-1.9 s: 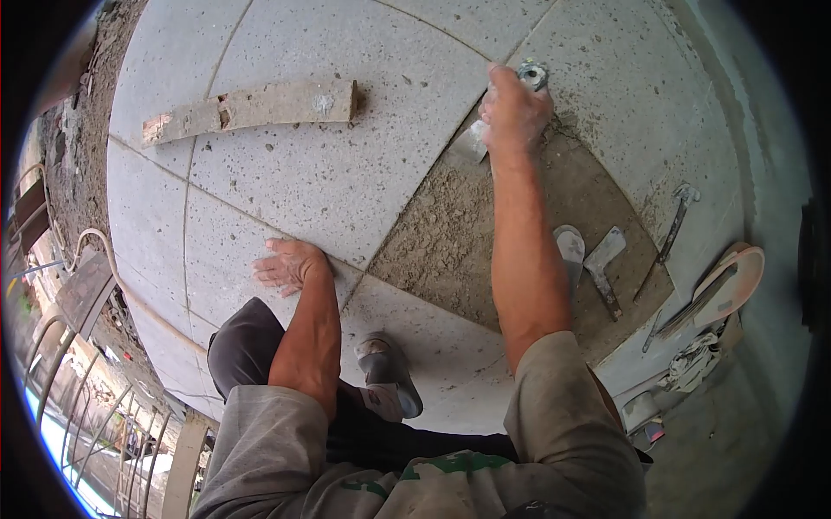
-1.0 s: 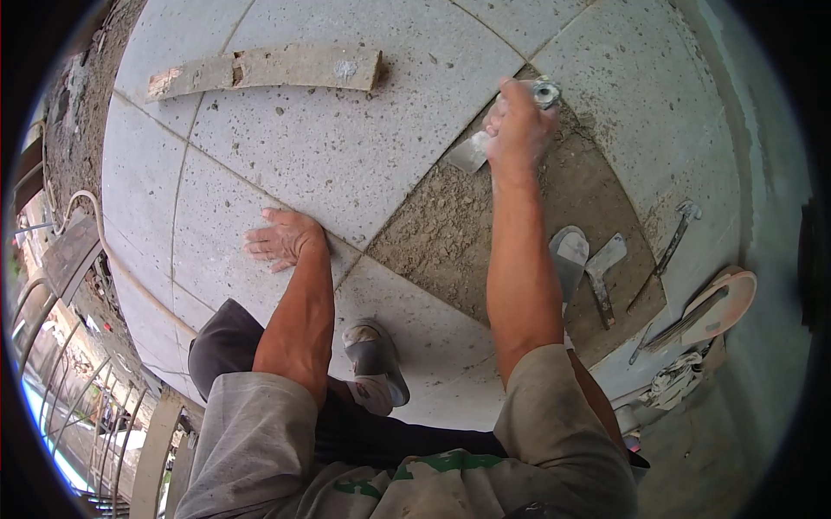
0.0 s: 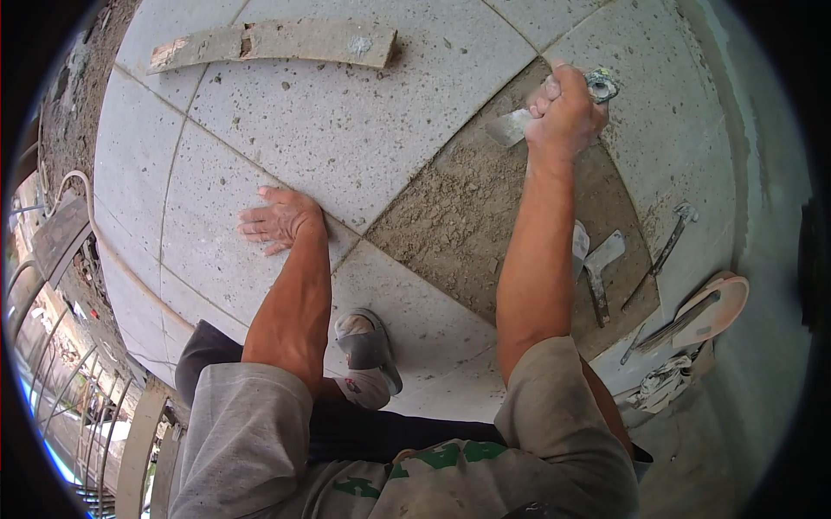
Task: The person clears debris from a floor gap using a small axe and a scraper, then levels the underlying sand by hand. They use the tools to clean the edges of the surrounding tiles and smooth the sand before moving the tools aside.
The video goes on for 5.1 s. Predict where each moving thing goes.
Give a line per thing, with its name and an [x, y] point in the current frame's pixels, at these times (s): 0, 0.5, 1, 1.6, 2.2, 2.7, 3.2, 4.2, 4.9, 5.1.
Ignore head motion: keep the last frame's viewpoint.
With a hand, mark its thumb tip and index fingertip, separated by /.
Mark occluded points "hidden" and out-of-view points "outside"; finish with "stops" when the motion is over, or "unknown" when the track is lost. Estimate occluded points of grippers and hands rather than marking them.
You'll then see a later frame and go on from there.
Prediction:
metal scraper with green and white handle: [545, 110] [504, 117] [503, 117] [519, 121] [500, 104] [472, 130] [449, 147] [457, 158] [489, 137] [451, 155]
right hand: [527, 72]/[536, 88] [503, 69]/[514, 83] [501, 68]/[513, 81] [511, 85]/[521, 100] [476, 79]/[487, 93] [459, 90]/[467, 107] [443, 106]/[449, 122] [469, 109]/[476, 123] [478, 100]/[485, 116] [450, 110]/[459, 120]

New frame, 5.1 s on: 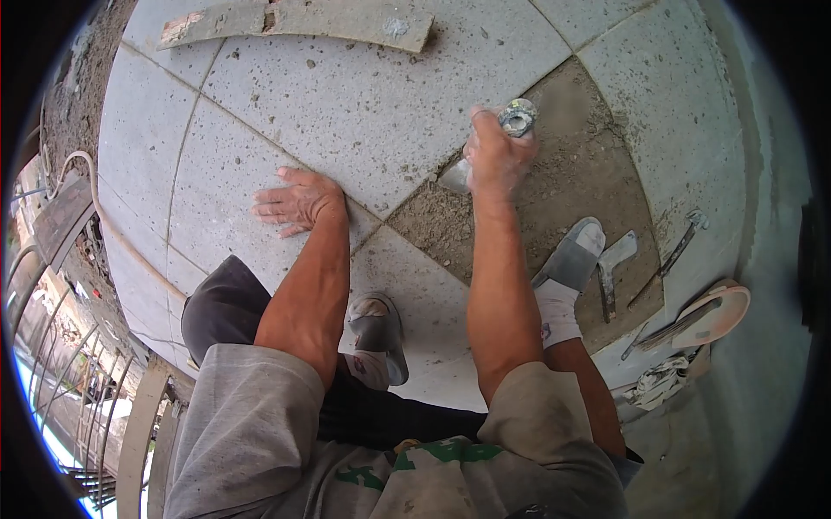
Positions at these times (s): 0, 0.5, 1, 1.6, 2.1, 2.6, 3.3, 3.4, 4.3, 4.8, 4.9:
metal scraper with green and white handle: [486, 148] [470, 144] [474, 145] [438, 155] [382, 172] [348, 201] [343, 203] [332, 179] [322, 213] [327, 208] [329, 192]
right hand: [487, 102]/[496, 114] [465, 100]/[475, 116] [456, 108]/[462, 121] [422, 115]/[429, 121] [344, 152]/[363, 158] [307, 185]/[326, 187] [307, 191]/[323, 193] [307, 197]/[322, 197] [289, 209]/[302, 207] [298, 207]/[315, 208] [302, 201]/[319, 201]

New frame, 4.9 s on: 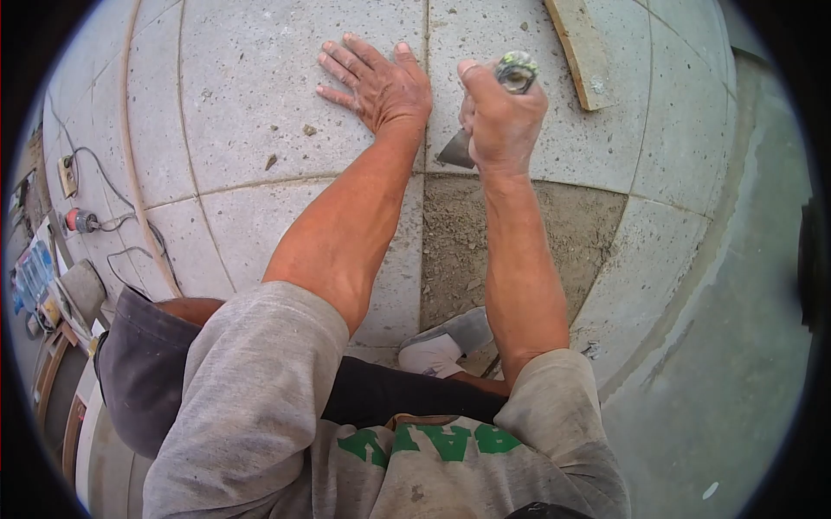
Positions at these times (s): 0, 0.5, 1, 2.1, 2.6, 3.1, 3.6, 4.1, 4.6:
metal scraper with green and white handle: [486, 114] [467, 148] [538, 203] [569, 298] [606, 322] [584, 294] [586, 283] [594, 281] [635, 302]
right hand: [450, 91]/[460, 108] [445, 115]/[452, 128] [514, 201]/[531, 193] [552, 313]/[571, 302] [606, 334]/[605, 324] [569, 307]/[583, 294] [577, 295]/[587, 282] [580, 297]/[588, 284] [633, 297]/[644, 293]

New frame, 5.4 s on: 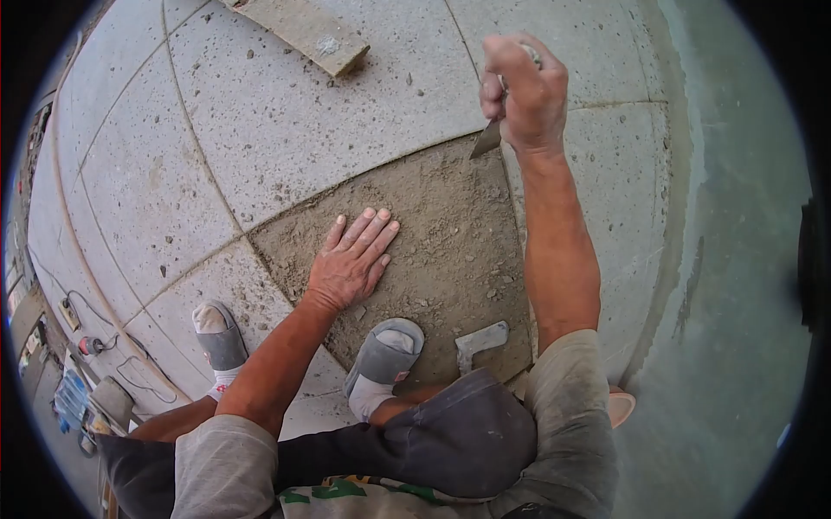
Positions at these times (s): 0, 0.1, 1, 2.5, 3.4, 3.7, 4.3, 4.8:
metal scraper with green and white handle: [506, 106] [514, 97] [502, 98] [495, 118] [492, 116] [495, 96] [479, 86] [471, 117]
right hand: [484, 52]/[484, 70] [513, 36]/[508, 57] [508, 30]/[505, 55] [494, 45]/[496, 69] [468, 50]/[481, 67] [498, 15]/[488, 51] [488, 8]/[469, 50] [461, 38]/[459, 73]

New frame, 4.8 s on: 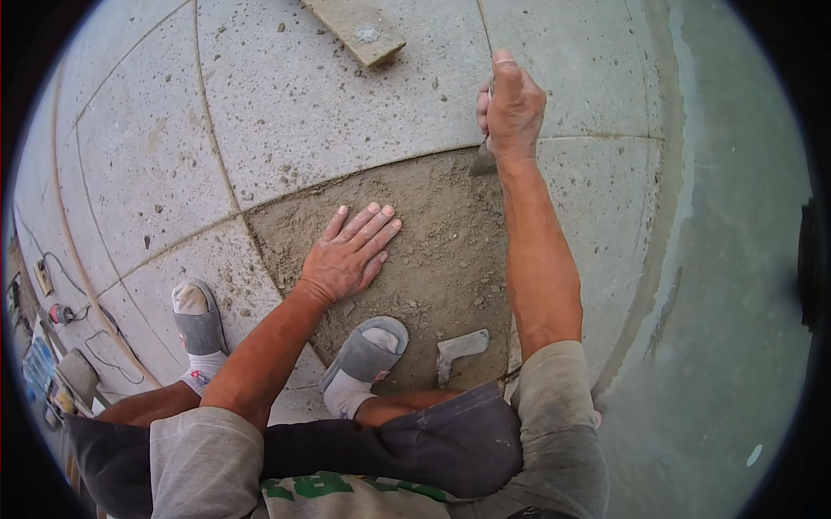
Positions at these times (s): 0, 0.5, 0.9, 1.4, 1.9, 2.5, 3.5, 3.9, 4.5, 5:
metal scraper with green and white handle: [497, 130] [514, 114] [498, 146] [510, 127] [500, 171] [549, 121] [546, 111] [524, 138] [524, 136] [530, 150]
right hand: [505, 55]/[491, 86] [531, 49]/[505, 76] [517, 59]/[498, 90] [535, 57]/[513, 84] [509, 90]/[498, 117] [586, 75]/[548, 94] [586, 55]/[552, 78] [577, 67]/[548, 90] [564, 72]/[538, 96] [562, 86]/[537, 112]

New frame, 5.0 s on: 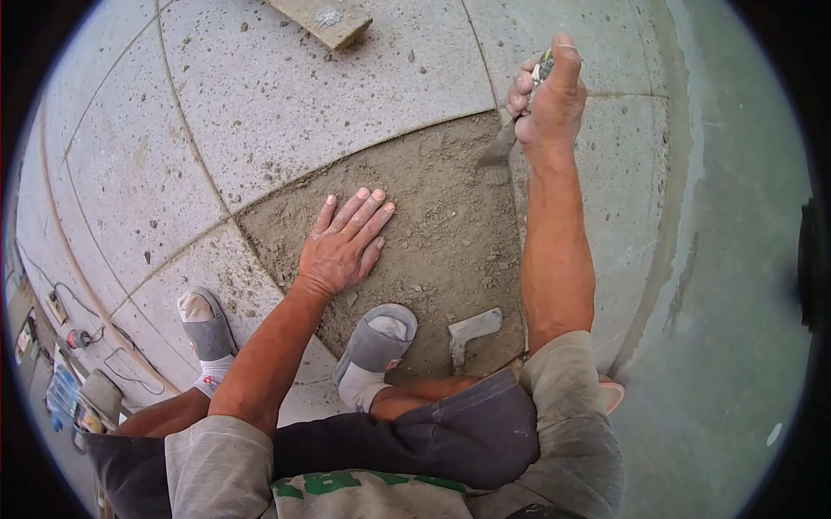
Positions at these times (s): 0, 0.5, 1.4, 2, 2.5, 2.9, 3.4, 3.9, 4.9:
metal scraper with green and white handle: [521, 114] [464, 261] [446, 280] stops
small flat-bladed axe: [466, 333] [466, 333] [468, 332] [541, 237] [545, 201] [519, 199] [538, 199] [496, 199] [478, 196]
left hand: [377, 242]/[388, 205] [380, 242]/[392, 206] [378, 283]/[387, 249] [368, 277]/[381, 225] stops
right hand: [545, 39]/[522, 71] [470, 232]/[467, 244] [452, 365]/[473, 358] [523, 301]/[535, 290] [523, 255]/[532, 245] [516, 250]/[527, 243] [517, 244]/[521, 239] [497, 237]/[510, 239] [487, 230]/[496, 224]

